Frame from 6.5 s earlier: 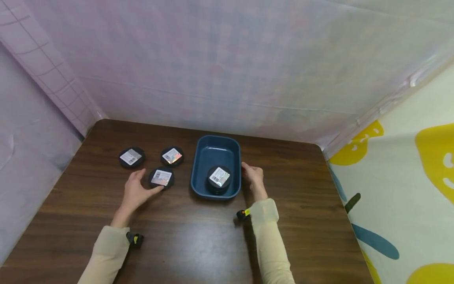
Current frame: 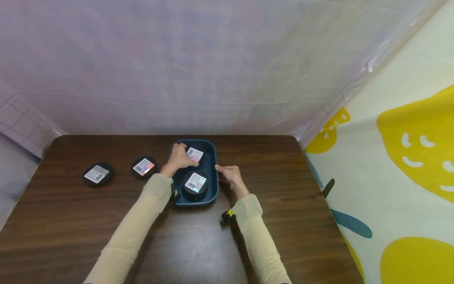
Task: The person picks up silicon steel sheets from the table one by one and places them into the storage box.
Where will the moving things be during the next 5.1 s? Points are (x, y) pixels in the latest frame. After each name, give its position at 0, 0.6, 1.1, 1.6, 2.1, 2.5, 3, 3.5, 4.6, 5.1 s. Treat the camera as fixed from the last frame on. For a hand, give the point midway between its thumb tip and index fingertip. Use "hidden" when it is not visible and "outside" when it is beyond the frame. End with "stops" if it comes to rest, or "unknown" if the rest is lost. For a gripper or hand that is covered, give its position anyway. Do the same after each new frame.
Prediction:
left hand: (190, 155) (191, 159) (192, 162) (192, 159) (184, 143) (173, 145) (156, 145) (141, 149) (132, 163) (139, 168)

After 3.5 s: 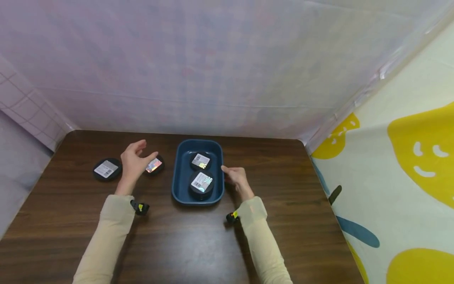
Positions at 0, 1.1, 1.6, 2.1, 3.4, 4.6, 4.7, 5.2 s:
black labeled silicon steel disc: (152, 165) (152, 165) (151, 164) (151, 164) (141, 139) (152, 131) (154, 131) (169, 130)
left hand: (150, 147) (140, 160) (147, 166) (147, 166) (139, 141) (149, 132) (152, 132) (167, 132)

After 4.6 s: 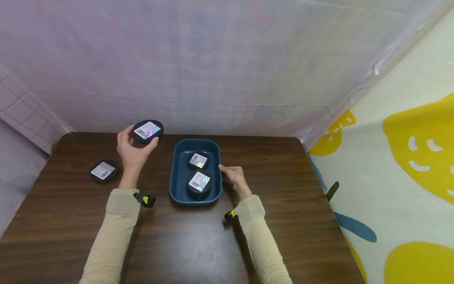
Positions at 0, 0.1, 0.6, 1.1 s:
black labeled silicon steel disc: (148, 131) (150, 130) (165, 130) (178, 129)
left hand: (145, 133) (148, 132) (163, 131) (176, 131)

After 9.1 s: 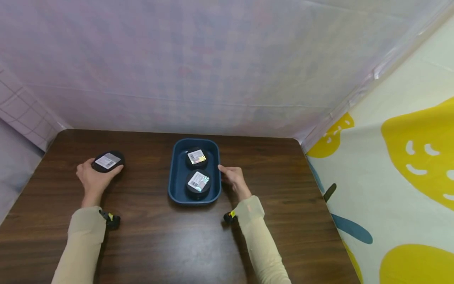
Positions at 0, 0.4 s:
black labeled silicon steel disc: (109, 161) (120, 154)
left hand: (106, 162) (118, 155)

